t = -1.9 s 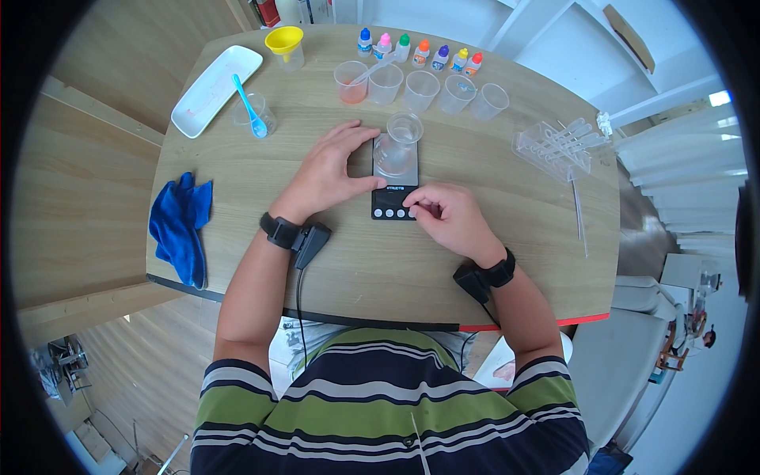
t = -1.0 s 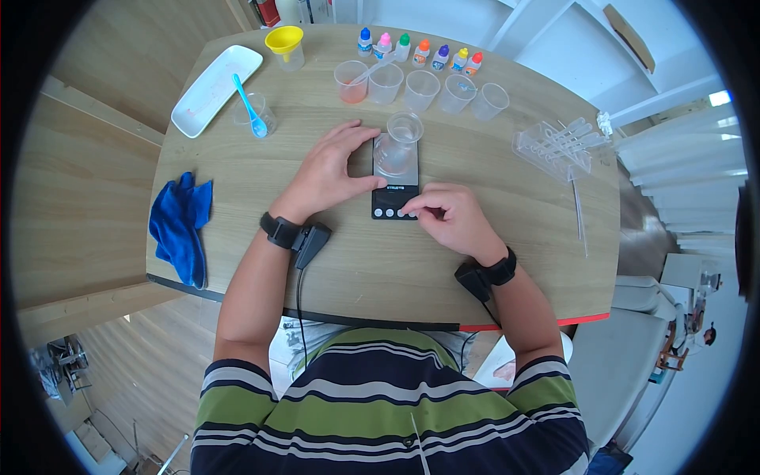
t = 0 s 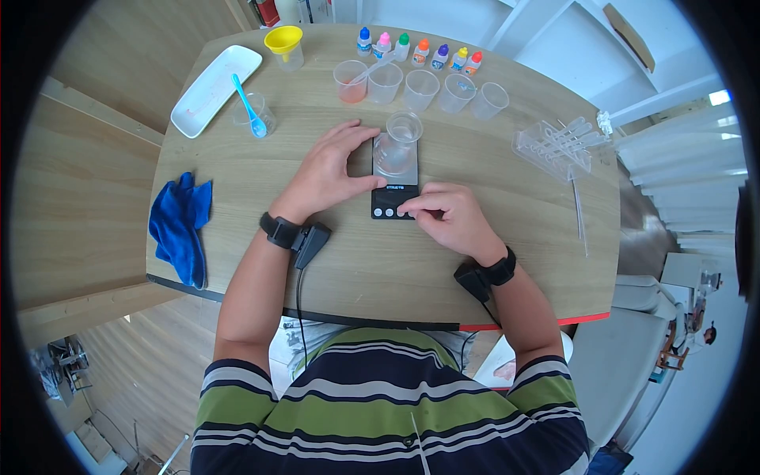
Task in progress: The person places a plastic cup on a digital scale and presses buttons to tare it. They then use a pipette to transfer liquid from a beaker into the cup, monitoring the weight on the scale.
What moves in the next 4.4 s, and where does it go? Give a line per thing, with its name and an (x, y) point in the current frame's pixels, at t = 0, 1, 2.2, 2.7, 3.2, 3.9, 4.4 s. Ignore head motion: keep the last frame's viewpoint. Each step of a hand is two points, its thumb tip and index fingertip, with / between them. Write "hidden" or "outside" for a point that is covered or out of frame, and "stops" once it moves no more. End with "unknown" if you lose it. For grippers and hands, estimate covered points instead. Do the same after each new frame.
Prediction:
right hand: (421, 212)/(402, 210) (415, 209)/(404, 206) (412, 205)/(405, 195) (413, 208)/(403, 202) unknown

